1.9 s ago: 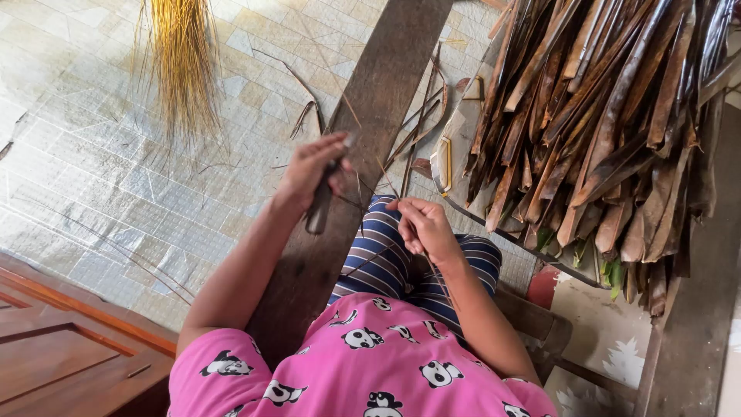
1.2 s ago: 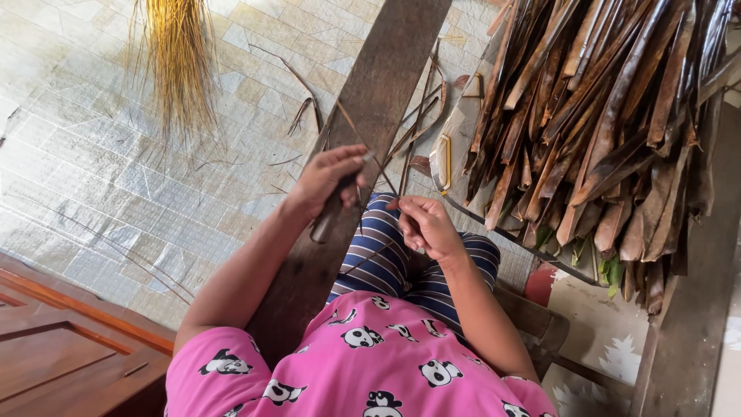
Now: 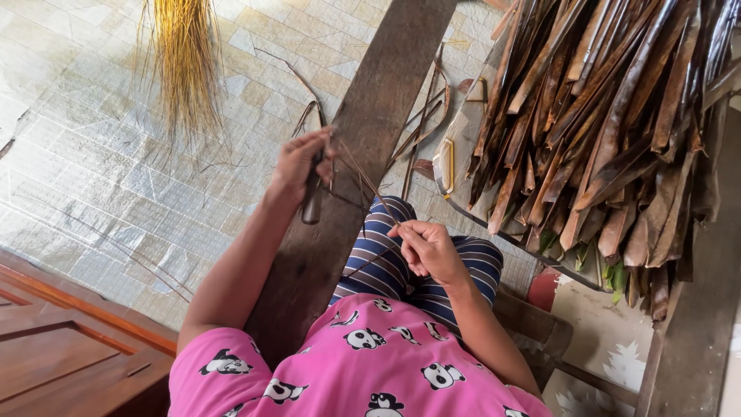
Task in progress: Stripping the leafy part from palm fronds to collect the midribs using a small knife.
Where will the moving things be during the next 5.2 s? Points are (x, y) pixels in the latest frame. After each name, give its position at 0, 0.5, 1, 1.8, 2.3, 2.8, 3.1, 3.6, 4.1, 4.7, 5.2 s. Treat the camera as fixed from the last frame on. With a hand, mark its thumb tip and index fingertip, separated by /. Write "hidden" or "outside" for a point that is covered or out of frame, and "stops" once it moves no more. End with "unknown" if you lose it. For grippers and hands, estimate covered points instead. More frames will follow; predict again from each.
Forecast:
small knife with dark handle: (317, 176) (352, 207) (347, 198) (325, 180) (351, 202) (347, 205) (348, 198) (329, 181) (344, 200) (348, 202) (353, 202)
thin palm midrib: (361, 176) (343, 105) (314, 91) (345, 120) (350, 99) (339, 110) (339, 109) (357, 114) (344, 115) (346, 111) (352, 107)
left hand: (324, 138)/(331, 131) (375, 176)/(382, 167) (366, 171)/(370, 165) (330, 144)/(335, 129) (374, 175)/(381, 168) (371, 177)/(378, 171) (367, 169)/(371, 164) (338, 144)/(341, 132) (366, 169)/(371, 164) (369, 172)/(375, 162) (374, 170)/(380, 164)
right hand: (402, 229)/(392, 234) (393, 190)/(388, 183) (388, 199)/(387, 191) (412, 230)/(405, 224) (400, 195)/(390, 195) (394, 199)/(385, 198) (398, 207)/(389, 202) (406, 211)/(393, 212) (394, 202)/(382, 204) (404, 205)/(392, 206) (399, 217)/(387, 216)

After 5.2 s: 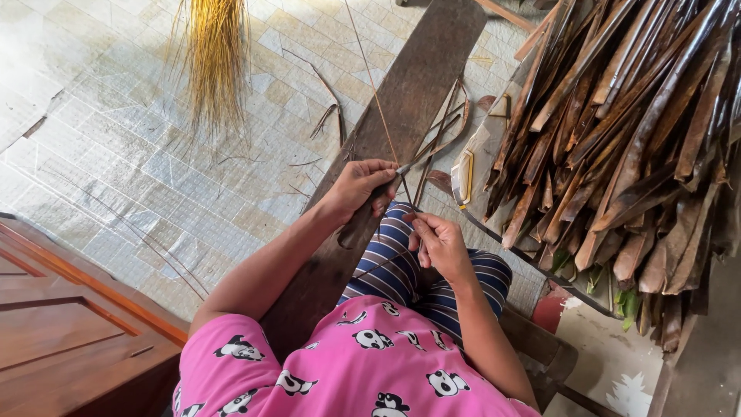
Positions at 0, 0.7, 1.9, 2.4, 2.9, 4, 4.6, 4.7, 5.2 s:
small knife with dark handle: (372, 203) (384, 214) (368, 205) (374, 210) (351, 186) (371, 214) (358, 198) (370, 212) (358, 201)
thin palm midrib: (380, 110) (391, 111) (404, 127) (385, 121) (393, 152) (383, 116) (381, 123) (386, 117) (383, 145)
left hand: (395, 173)/(401, 168) (408, 193)/(410, 190) (395, 180)/(401, 173) (402, 188)/(405, 185) (369, 152)/(374, 144) (401, 193)/(409, 188) (383, 165)/(389, 158) (400, 189)/(406, 183) (385, 165)/(388, 163)
right hand: (415, 221)/(404, 219) (416, 201)/(406, 211) (420, 209)/(411, 206) (413, 205)/(405, 205) (419, 221)/(407, 221) (415, 206)/(405, 206) (412, 219)/(404, 220) (415, 211)/(405, 213) (410, 224)/(402, 226)

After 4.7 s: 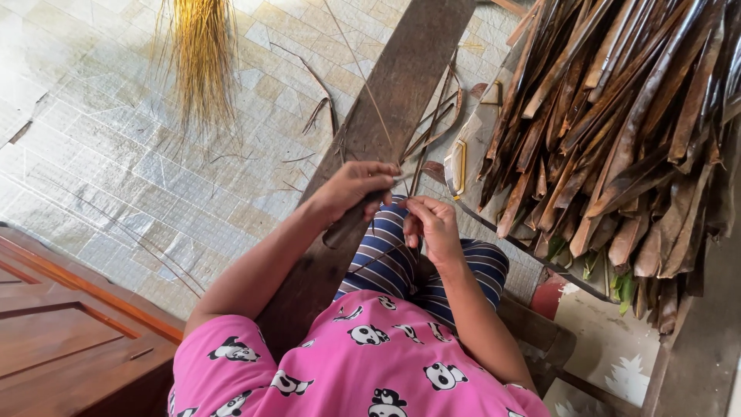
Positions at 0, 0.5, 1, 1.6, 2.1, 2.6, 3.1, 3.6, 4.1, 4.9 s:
small knife with dark handle: (362, 205) (350, 194) (372, 213) (370, 199) (372, 193) (362, 179) (364, 184) (370, 186) (355, 178) (351, 176)
thin palm midrib: (375, 107) (373, 136) (382, 105) (369, 93) (541, 166) (488, 219) (524, 280) (497, 284) (457, 260) (426, 226)
left hand: (391, 181)/(398, 174) (376, 156)/(379, 155) (402, 195)/(406, 193) (396, 174)/(401, 174) (398, 168)/(401, 158) (385, 166)/(385, 165) (392, 161)/(389, 165) (399, 181)/(397, 180) (381, 164)/(379, 167) (356, 133)/(360, 140)
right hand: (408, 203)/(398, 204) (404, 216)/(395, 218) (413, 205)/(401, 207) (417, 227)/(407, 230) (447, 211)/(439, 204) (432, 196)/(435, 190) (412, 186)/(417, 177) (400, 186)/(405, 176) (379, 245)/(378, 239) (427, 229)/(419, 225)

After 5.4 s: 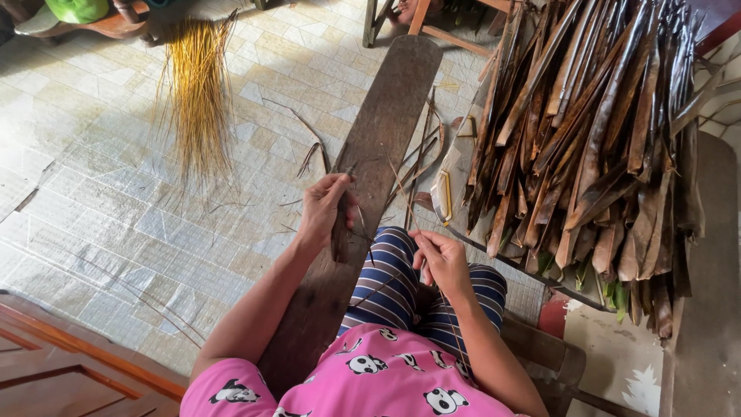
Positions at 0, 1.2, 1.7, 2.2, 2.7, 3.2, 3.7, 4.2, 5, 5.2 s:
small knife with dark handle: (343, 208) (330, 203) (343, 226) (335, 216) (330, 214) (325, 186) (331, 171) (327, 140) (351, 132) (358, 143)
thin palm midrib: (419, 246) (407, 265) (420, 262) (415, 260) (414, 266) (395, 280) (435, 284) (439, 276) (445, 272) (446, 271)
left hand: (347, 177)/(354, 180) (332, 171)/(337, 169) (365, 195)/(370, 190) (349, 185)/(353, 175) (343, 180)/(346, 173) (358, 153)/(362, 159) (354, 142)/(357, 134) (353, 130)/(355, 130) (365, 135)/(367, 126) (379, 145)/(380, 140)
right hand: (418, 238)/(408, 232) (407, 267)/(398, 269) (410, 252)/(397, 254) (412, 258)/(399, 258) (412, 264)/(401, 265) (389, 279)/(378, 282) (407, 216)/(398, 218) (408, 204)/(400, 210) (413, 197)/(402, 202) (422, 190)/(412, 192)

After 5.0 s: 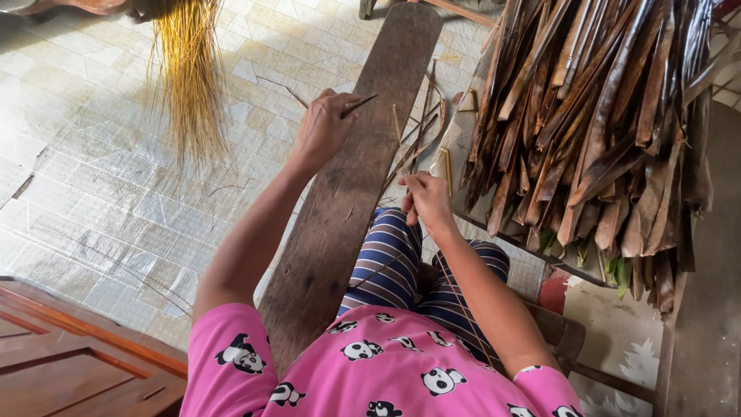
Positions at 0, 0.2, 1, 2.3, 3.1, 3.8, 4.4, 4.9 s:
small knife with dark handle: (343, 111) (351, 123) (336, 146) (183, 299) (248, 168) (353, 182) stops
thin palm midrib: (440, 257) (442, 256) (446, 279) (203, 271) (135, 287) stops
dried brown palm leaflet: hidden hidden hidden hidden hidden (576, 51) (574, 50) (579, 33)
left hand: (357, 114)/(360, 104) (373, 124)/(374, 118) (371, 155)/(368, 150) (149, 300)/(170, 288) (255, 167)/(255, 166) (366, 157)/(375, 156) (362, 159)/(372, 159) (361, 160)/(367, 163)
right hand: (409, 178)/(398, 184) (419, 171)/(408, 173) (398, 199)/(390, 197) (442, 289)/(439, 293) (526, 307)/(517, 305) (506, 133)/(507, 109) (511, 131)/(508, 113) (554, 75)/(559, 51)

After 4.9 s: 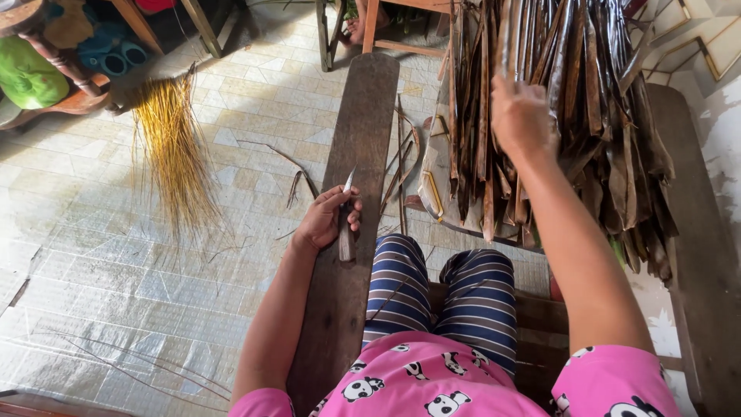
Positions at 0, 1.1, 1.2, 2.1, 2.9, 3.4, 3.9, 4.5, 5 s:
small knife with dark handle: (346, 215) (351, 222) (353, 223) (371, 225) (377, 232) (376, 237) (375, 237) (368, 234) (359, 235)
dried brown palm leaflet: (509, 52) (345, 169) (344, 170) (343, 125) (357, 112) (342, 118) (344, 117) (328, 133) (333, 139)
left hand: (350, 192)/(356, 193) (364, 192)/(362, 205) (367, 198)/(362, 207) (373, 198)/(383, 198) (385, 210)/(397, 203) (385, 213)/(395, 205) (386, 216)/(392, 203) (383, 211)/(386, 204) (374, 206)/(375, 200)
right hand: (498, 88)/(497, 69) (420, 254)/(414, 247) (417, 255)/(413, 248) (411, 219)/(411, 229) (404, 189)/(410, 206) (404, 197)/(410, 201) (403, 202)/(409, 207) (396, 225)/(401, 227) (403, 240)/(408, 244)

